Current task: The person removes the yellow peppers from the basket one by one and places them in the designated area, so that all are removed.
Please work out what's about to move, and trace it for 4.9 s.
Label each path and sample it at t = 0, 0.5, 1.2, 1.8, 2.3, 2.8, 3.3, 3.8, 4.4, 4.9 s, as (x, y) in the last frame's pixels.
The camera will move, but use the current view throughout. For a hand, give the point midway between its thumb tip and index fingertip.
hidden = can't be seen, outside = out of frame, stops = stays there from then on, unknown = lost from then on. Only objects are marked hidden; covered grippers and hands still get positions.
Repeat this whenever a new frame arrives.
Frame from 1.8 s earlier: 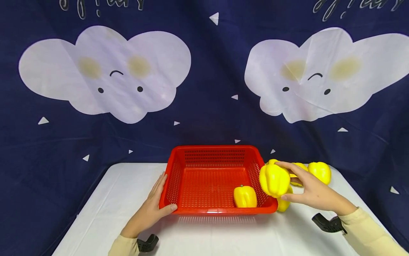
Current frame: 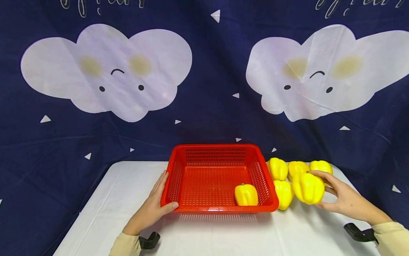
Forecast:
yellow bell pepper: (308, 188) (311, 191) (309, 196) (308, 198) (307, 198) stops
right hand: (313, 189) (315, 191) (312, 196) (312, 198) (310, 198) (310, 196) (308, 197) (307, 186) (287, 174) (273, 169)

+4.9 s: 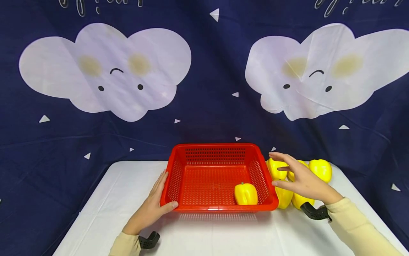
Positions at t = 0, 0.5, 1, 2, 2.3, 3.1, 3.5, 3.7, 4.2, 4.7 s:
yellow bell pepper: (245, 195) (245, 195) (245, 195) (245, 194) (245, 194) (244, 193) (244, 193) (244, 192) (243, 187) (246, 184)
right hand: (272, 168) (256, 171) (247, 180) (244, 193) (245, 194) (245, 193) (244, 194) (244, 193) (244, 186) (248, 183)

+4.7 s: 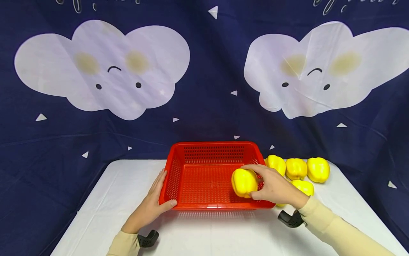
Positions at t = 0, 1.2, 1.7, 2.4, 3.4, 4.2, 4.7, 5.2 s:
yellow bell pepper: (245, 182) (273, 177) (284, 179) (297, 181) (313, 185) (322, 188) (329, 188) (332, 190)
right hand: (247, 181) (278, 177) (287, 180) (301, 181) (318, 185) (327, 188) (333, 189) (336, 191)

